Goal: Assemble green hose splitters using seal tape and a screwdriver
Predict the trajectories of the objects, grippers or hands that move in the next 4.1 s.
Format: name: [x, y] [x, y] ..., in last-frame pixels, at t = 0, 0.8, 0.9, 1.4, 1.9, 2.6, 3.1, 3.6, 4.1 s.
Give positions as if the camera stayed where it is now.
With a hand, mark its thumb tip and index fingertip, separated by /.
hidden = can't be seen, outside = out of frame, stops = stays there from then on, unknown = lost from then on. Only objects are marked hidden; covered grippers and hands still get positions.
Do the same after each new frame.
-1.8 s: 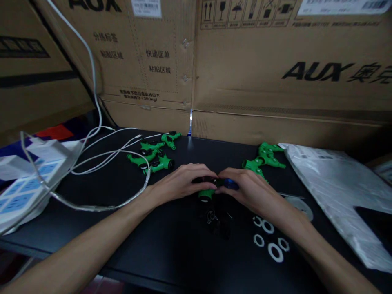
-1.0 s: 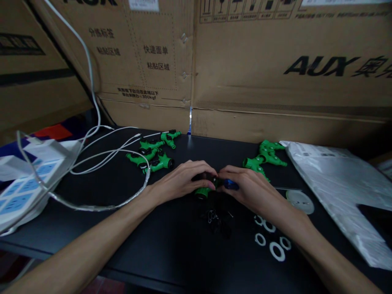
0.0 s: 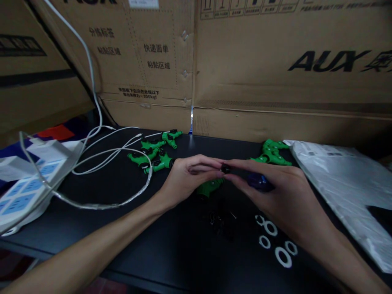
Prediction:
blue-handled screwdriver: [258, 181] [258, 184] [257, 184] [255, 191] [250, 188] [246, 188] [249, 191] [251, 189] [251, 187]
left hand: [221, 176]/[220, 168] [219, 177]/[222, 175] [219, 177]/[221, 175] [224, 184]/[217, 186] [218, 183]/[219, 179] [215, 181]/[215, 183] [215, 178]/[207, 188] [213, 182]/[218, 179] [216, 182]/[216, 179]
right hand: [229, 175]/[224, 165] [231, 176]/[225, 168] [231, 176]/[225, 169] [228, 182]/[220, 177] [228, 184]/[221, 176] [227, 188]/[220, 179] [228, 187]/[219, 182] [229, 186]/[221, 179] [228, 186]/[222, 178]

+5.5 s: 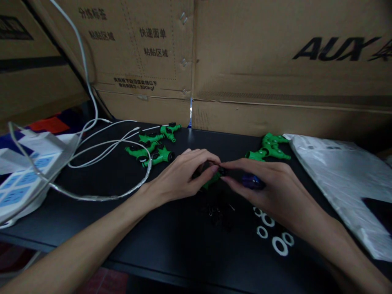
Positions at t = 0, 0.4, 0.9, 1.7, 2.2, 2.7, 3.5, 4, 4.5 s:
blue-handled screwdriver: [252, 181] [253, 179] [251, 178] [244, 197] [257, 194] outside outside hidden hidden
left hand: [215, 168]/[218, 168] [216, 174]/[216, 169] [215, 168]/[216, 172] [214, 191]/[212, 189] [215, 196]/[217, 200] [302, 204]/[287, 188] [322, 215]/[296, 194] [345, 210]/[304, 188] [197, 175]/[207, 165]
right hand: [227, 178]/[219, 169] [227, 178]/[223, 171] [228, 177]/[220, 166] [234, 202]/[220, 196] [234, 196]/[233, 194] [357, 111]/[350, 142] outside/[379, 133] unknown

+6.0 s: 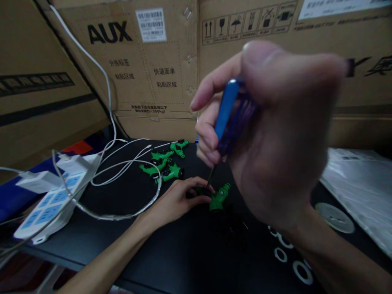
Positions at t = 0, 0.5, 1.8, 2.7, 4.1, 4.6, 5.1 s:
blue-handled screwdriver: [227, 131] hidden [229, 128] [222, 127] [220, 134] [220, 127] [215, 128]
left hand: [211, 197]/[215, 192] [211, 205]/[215, 199] [211, 198]/[211, 195] stops

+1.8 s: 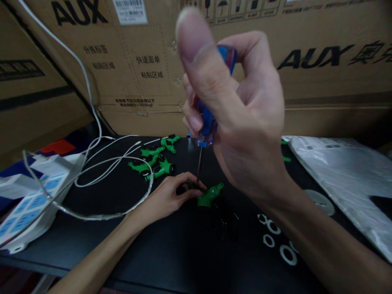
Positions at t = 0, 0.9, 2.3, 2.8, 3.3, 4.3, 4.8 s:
blue-handled screwdriver: [208, 116] [201, 114] [194, 121] [198, 114] [192, 115] [178, 117] [200, 110]

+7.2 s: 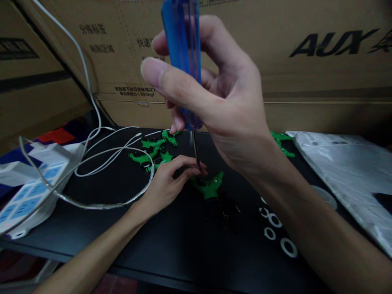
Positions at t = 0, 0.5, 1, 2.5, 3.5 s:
blue-handled screwdriver: [188, 82] [193, 84] [190, 85] hidden [246, 180]
green Y-shaped hose splitter: [209, 188] [210, 187] [210, 188] [211, 185] [215, 181]
left hand: [198, 169]/[203, 171] [200, 170]/[202, 170] [201, 171]/[202, 172] [199, 181]/[207, 177] [232, 166]/[226, 165]

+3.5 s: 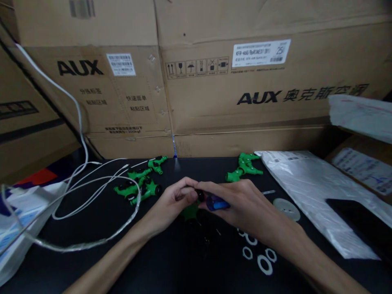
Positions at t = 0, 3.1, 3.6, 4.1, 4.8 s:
blue-handled screwdriver: [217, 203] hidden hidden [278, 156] [222, 201]
left hand: [201, 193]/[202, 191] [207, 226]/[209, 212] [208, 225]/[210, 216] [203, 205]/[207, 199] [197, 193]/[202, 189]

